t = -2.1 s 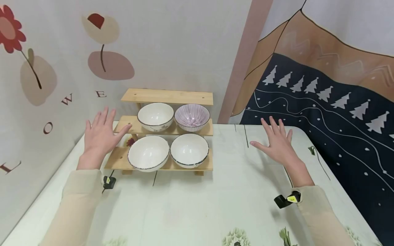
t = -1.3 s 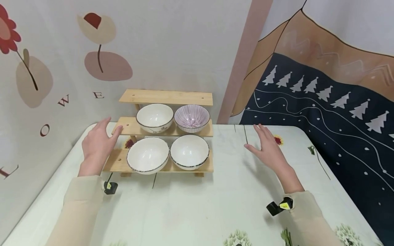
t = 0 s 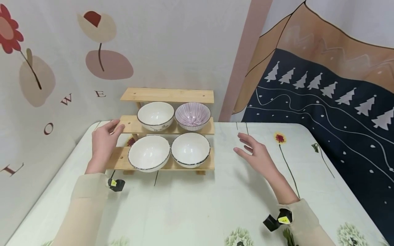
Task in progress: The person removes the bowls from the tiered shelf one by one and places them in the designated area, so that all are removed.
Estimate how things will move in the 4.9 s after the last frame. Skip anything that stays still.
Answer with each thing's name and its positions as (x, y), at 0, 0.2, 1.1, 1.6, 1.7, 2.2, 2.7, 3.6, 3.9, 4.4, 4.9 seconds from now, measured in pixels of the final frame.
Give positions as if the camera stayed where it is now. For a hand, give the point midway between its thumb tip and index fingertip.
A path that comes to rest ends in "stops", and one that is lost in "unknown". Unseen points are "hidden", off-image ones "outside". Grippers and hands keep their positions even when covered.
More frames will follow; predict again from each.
small white bowl with dark rim: (191, 150) (191, 150) (191, 150) (191, 150) (191, 150) (190, 150) (194, 152) (215, 151) (222, 149) (232, 143) (236, 139)
right hand: (231, 142) (226, 144) (207, 148) (201, 147) (200, 146) (201, 144) (204, 145) (225, 144) (233, 142) (243, 138) (247, 135)

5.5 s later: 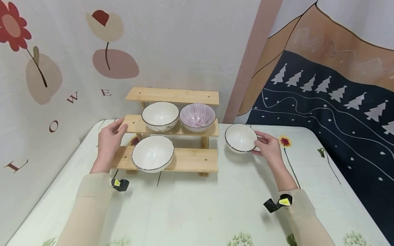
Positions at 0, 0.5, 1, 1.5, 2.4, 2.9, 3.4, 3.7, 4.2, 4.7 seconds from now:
right hand: (251, 137) (248, 136) (245, 134) (245, 134) (245, 137) (245, 139) (240, 142) (235, 144) (223, 146) (210, 148)

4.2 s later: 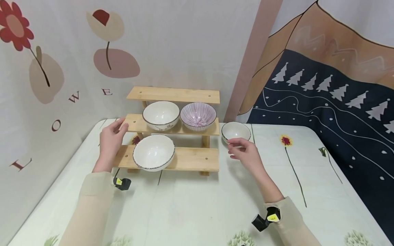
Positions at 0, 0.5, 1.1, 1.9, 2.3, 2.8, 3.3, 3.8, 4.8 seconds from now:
white bowl with speckled rim: (153, 152) (153, 152) (153, 152) (153, 152) (153, 152) (153, 152) (153, 152) (153, 152) (162, 156)
right hand: (224, 145) (210, 147) (192, 149) (169, 151) (163, 152) (158, 152) (158, 151) (158, 147) (172, 149)

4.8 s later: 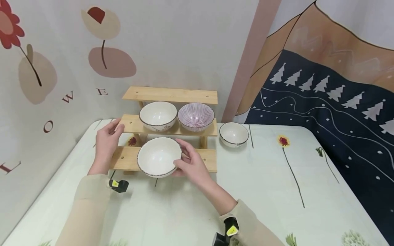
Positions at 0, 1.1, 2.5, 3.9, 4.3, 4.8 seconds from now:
white bowl with speckled rim: (159, 157) (193, 152) (227, 147) (248, 140) (253, 139) (259, 139)
right hand: (169, 150) (202, 148) (236, 144) (258, 138) (263, 138) (270, 139)

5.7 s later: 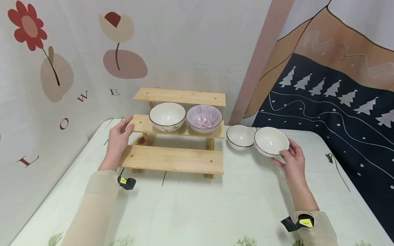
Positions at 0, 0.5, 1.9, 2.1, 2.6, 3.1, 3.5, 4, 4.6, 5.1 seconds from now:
right hand: (282, 145) (281, 145) (278, 145) (278, 146) (280, 148) (280, 144) (273, 140) (263, 136) (252, 133) (244, 130)

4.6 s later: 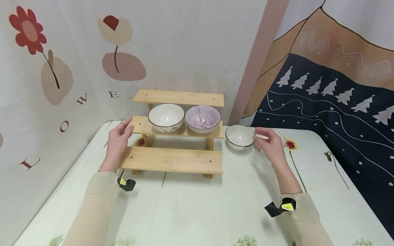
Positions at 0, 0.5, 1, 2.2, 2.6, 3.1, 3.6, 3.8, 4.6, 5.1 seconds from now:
purple striped bowl: (203, 119) (203, 119) (203, 119) (203, 119) (203, 119) (202, 120) (203, 120) (206, 120) (222, 128) (235, 135)
right hand: (251, 132) (242, 130) (235, 127) (217, 119) (214, 117) (212, 116) (213, 117) (216, 118) (233, 126) (247, 133)

